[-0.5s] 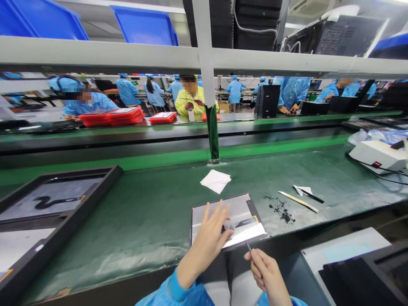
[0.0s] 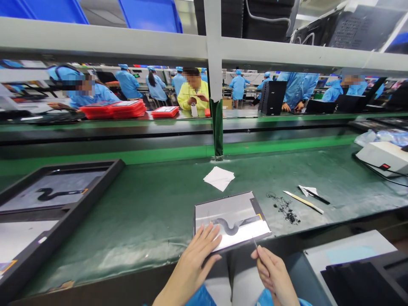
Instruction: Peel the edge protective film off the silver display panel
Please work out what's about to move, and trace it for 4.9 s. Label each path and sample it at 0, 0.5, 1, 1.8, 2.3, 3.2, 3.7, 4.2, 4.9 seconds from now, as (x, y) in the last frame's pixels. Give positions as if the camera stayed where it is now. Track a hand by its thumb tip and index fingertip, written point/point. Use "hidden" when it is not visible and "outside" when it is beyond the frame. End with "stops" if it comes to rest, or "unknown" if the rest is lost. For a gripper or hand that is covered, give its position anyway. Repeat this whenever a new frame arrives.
metal tweezers: (257, 247) (270, 246) (288, 236) (312, 228) (302, 232) (247, 247) (248, 253) (248, 251) (248, 249)
left hand: (217, 253)/(224, 234) (216, 253)/(221, 231) (216, 253)/(218, 227) (216, 253)/(217, 227) (222, 251)/(229, 234) (244, 227)/(246, 234) (245, 235)/(248, 241) (242, 239)/(246, 246) (212, 260)/(219, 240)
right hand: (260, 246)/(251, 259) (271, 240)/(264, 254) (289, 234)/(283, 247) (311, 222)/(307, 234) (303, 227)/(297, 244) (251, 246)/(251, 262) (250, 250)/(249, 267) (250, 251)/(247, 266) (250, 248)/(245, 263)

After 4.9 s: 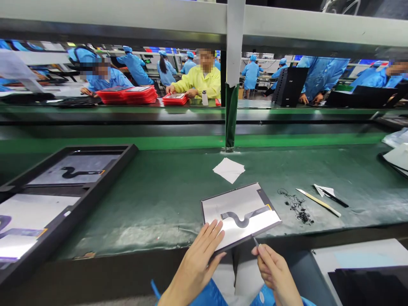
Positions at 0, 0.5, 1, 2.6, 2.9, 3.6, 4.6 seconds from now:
metal tweezers: (256, 243) (268, 242) (286, 237) hidden (345, 215) (274, 211) (238, 249)
left hand: (220, 249)/(228, 231) (219, 249)/(220, 224) (219, 250)/(220, 225) (220, 250)/(220, 224) (220, 249)/(219, 222) (238, 232)/(240, 241) (234, 229)/(237, 237)
right hand: (260, 243)/(253, 256) (271, 241)/(263, 253) (286, 238)/(280, 249) unknown

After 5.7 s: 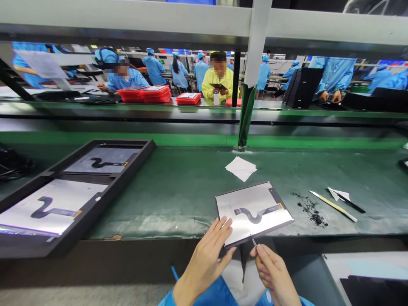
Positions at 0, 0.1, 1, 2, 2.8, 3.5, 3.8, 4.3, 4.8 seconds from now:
silver display panel: (252, 212) (253, 213) (253, 213) (252, 211) (261, 210) stops
metal tweezers: (255, 244) (256, 244) (276, 236) (293, 219) (324, 214) (341, 225) (343, 231) (332, 219) (338, 224)
left hand: (231, 244)/(235, 229) (231, 244)/(234, 229) (229, 245)/(233, 228) (250, 235)/(251, 226) (320, 198)/(316, 202) (304, 158)/(300, 155) (293, 147)/(287, 144) (326, 207)/(322, 209) (314, 179)/(311, 184)
right hand: (259, 244)/(250, 256) (260, 245)/(251, 257) (278, 238)/(271, 250) (292, 222)/(288, 228) (330, 217)/(320, 212) (349, 233)/(340, 233) (351, 240)/(343, 239) (342, 225)/(327, 225) (343, 231)/(333, 232)

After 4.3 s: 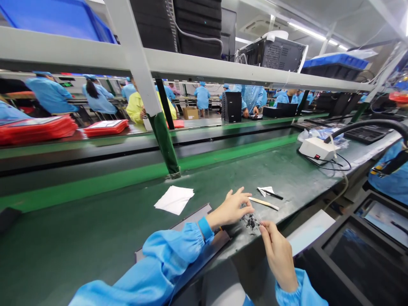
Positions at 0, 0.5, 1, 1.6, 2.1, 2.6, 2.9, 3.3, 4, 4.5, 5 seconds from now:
metal tweezers: (258, 222) (266, 223) (262, 243) (217, 300) outside outside (204, 305) outside (201, 304) outside outside
left hand: (254, 212)/(251, 215) (242, 187)/(242, 193) (189, 209)/(194, 206) outside/(161, 286) outside/(164, 299) outside/(182, 302) outside/(182, 303) outside/(182, 302) outside/(183, 301) outside/(183, 301) outside/(176, 291)
right hand: (263, 225)/(258, 228) (267, 229)/(266, 231) (262, 253)/(261, 251) outside/(216, 305) outside outside outside outside (203, 303)/outside outside outside

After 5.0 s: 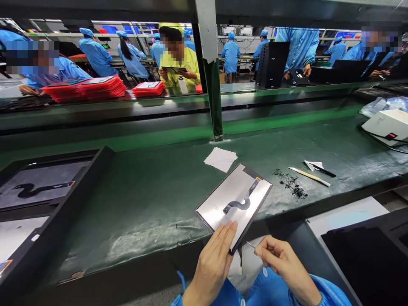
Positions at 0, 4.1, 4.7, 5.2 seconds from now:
metal tweezers: (253, 247) hidden (296, 219) (261, 249)
left hand: (221, 246)/(238, 225) (247, 244)/(253, 223) (256, 240)/(260, 248) (251, 225)/(256, 235)

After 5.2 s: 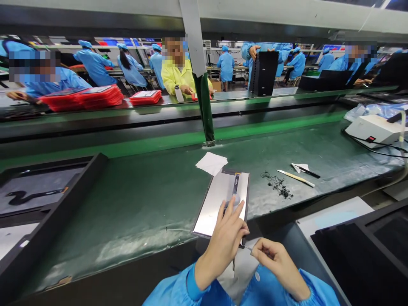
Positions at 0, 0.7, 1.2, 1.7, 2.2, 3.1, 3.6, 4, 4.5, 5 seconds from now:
metal tweezers: (248, 249) (250, 248) (258, 245) (266, 241) (274, 238) (280, 225) (282, 227) (267, 237) stops
left hand: (239, 226)/(244, 235) (243, 231)/(246, 237) (253, 235)/(253, 238) (222, 242)/(231, 226) (229, 237)/(236, 222) (272, 223)/(275, 214) (264, 181)/(267, 183) (243, 189)/(250, 189) (239, 237)/(249, 215) (240, 235)/(249, 215)

